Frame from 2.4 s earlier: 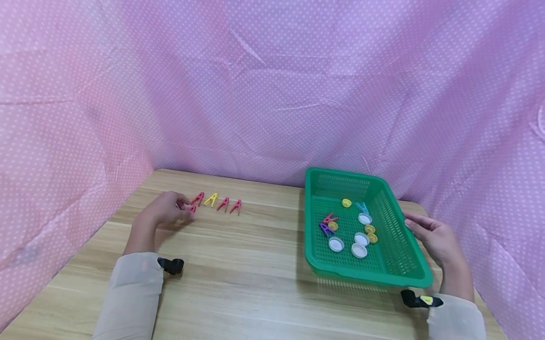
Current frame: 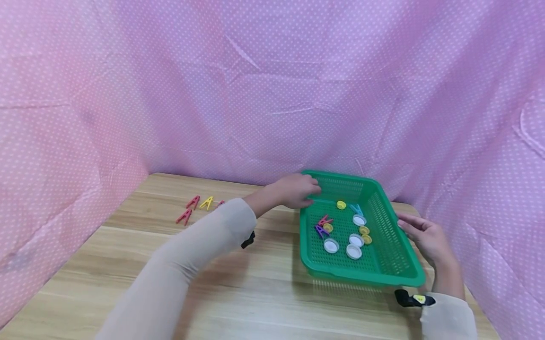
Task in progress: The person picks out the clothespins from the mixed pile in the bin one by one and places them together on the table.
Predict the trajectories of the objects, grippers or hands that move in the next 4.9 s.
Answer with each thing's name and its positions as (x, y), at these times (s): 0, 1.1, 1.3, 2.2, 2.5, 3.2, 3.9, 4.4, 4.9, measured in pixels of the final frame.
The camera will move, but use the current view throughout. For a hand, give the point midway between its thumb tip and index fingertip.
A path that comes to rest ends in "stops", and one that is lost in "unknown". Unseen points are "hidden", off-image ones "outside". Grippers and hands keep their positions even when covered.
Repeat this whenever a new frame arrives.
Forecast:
red clothespin: (324, 221) (324, 221) (324, 221) (328, 222) (329, 223) (332, 211) (313, 195) (293, 194) (259, 204)
left hand: (315, 201) (333, 219) (330, 220) (324, 226) (325, 226) (328, 214) (308, 198) (289, 199) (255, 208)

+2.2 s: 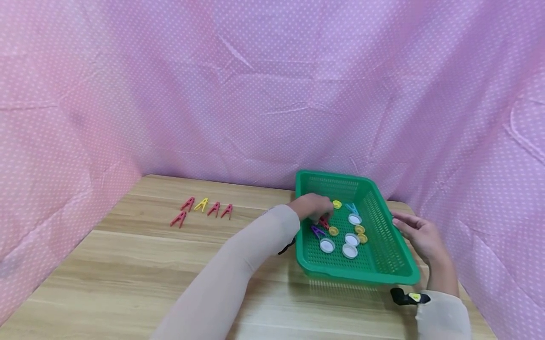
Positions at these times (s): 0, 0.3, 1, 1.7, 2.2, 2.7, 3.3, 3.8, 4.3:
red clothespin: (324, 222) (324, 222) (327, 210) (309, 195) (288, 194) (254, 205) (222, 208) (207, 207) (197, 208)
left hand: (320, 226) (321, 225) (323, 214) (303, 198) (284, 199) (251, 209) (219, 213) (203, 211) (194, 212)

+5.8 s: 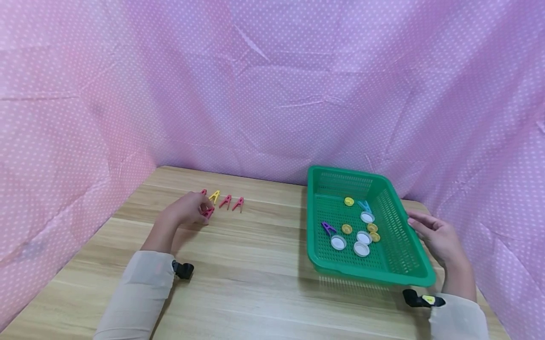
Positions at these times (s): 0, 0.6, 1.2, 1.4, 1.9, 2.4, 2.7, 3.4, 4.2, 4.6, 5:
left hand: (206, 218) (206, 216) (204, 216) (206, 212) (249, 198) (291, 197) (311, 203) (336, 226) (333, 236) (333, 235) (338, 235)

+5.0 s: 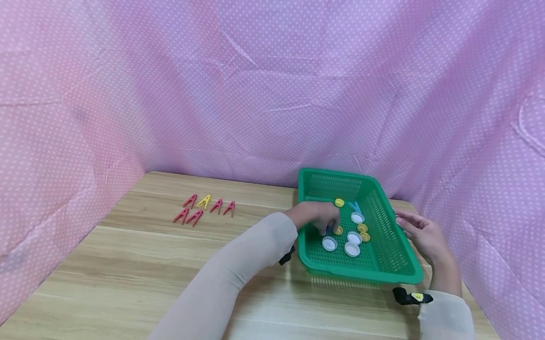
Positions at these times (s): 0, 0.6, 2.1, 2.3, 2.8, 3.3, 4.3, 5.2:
purple clothespin: (329, 230) (330, 228) (330, 205) (321, 200) (286, 193) (249, 197) (210, 212) (212, 220)
left hand: (329, 236) (331, 234) (330, 211) (321, 205) (285, 198) (247, 200) (208, 216) (211, 225)

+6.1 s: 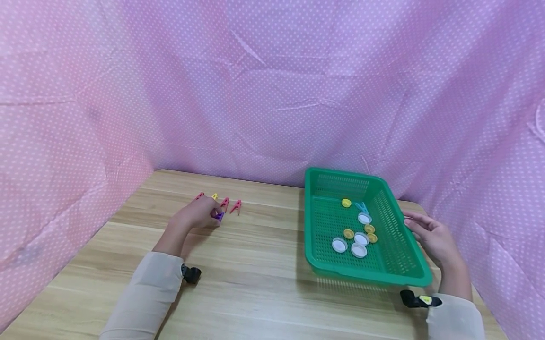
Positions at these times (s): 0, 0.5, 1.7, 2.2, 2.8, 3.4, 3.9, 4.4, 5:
left hand: (217, 223) (222, 217) (357, 169) (378, 177) (379, 197) (369, 212) (362, 214) (361, 216) (359, 217)

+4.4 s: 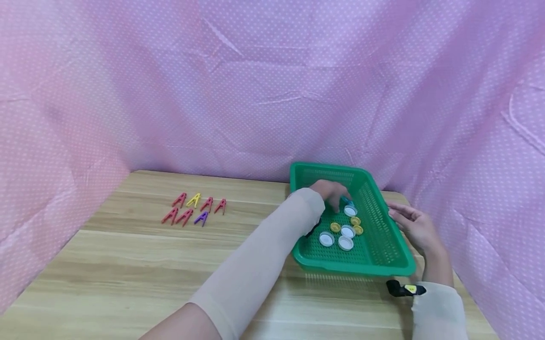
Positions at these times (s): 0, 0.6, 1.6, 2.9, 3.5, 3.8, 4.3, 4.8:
light blue clothespin: (347, 202) (345, 202) (343, 202) (363, 170) (344, 158) (325, 164) (290, 175) (255, 192)
left hand: (347, 209) (344, 210) (342, 210) (364, 173) (345, 162) (328, 164) (292, 177) (254, 195)

